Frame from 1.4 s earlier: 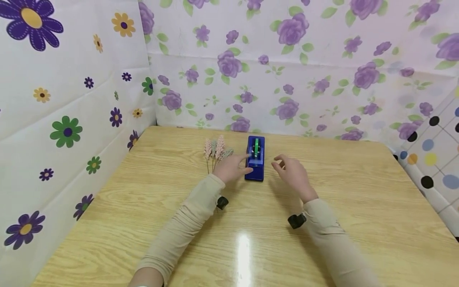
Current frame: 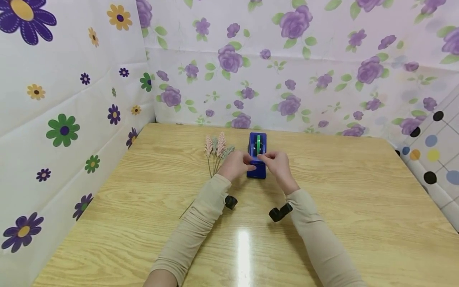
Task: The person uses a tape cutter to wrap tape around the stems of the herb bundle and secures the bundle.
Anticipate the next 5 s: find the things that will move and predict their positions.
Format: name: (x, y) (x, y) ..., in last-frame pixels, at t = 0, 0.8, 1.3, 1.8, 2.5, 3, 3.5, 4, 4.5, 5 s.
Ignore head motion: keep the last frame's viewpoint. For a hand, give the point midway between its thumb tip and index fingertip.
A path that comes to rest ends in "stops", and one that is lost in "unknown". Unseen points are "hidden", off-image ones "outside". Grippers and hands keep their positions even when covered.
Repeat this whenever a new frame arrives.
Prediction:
bundle of pink and green herb sprigs: (214, 166) (214, 166) (214, 166) (214, 173) (207, 165) (224, 172) (237, 178) (238, 180) (242, 176) (241, 175)
left hand: (251, 164) (251, 164) (250, 162) (218, 164) (209, 169) (226, 177) (244, 179) (247, 182) (253, 177) (253, 177)
right hand: (256, 157) (259, 176) (259, 192) (260, 187) (261, 185) (257, 182) (261, 182) (261, 182) (263, 178) (261, 174)

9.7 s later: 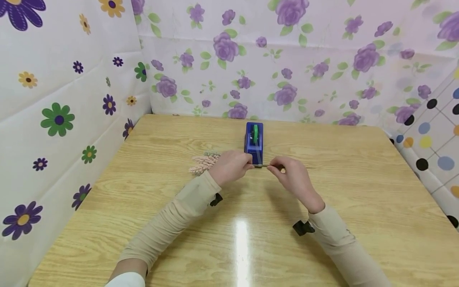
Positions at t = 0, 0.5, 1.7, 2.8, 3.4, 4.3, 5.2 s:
bundle of pink and green herb sprigs: (237, 165) (237, 165) (236, 162) (237, 158) stops
left hand: (249, 168) (246, 166) (247, 164) (247, 162) (246, 160) stops
right hand: (265, 168) (263, 168) (262, 166) (263, 160) stops

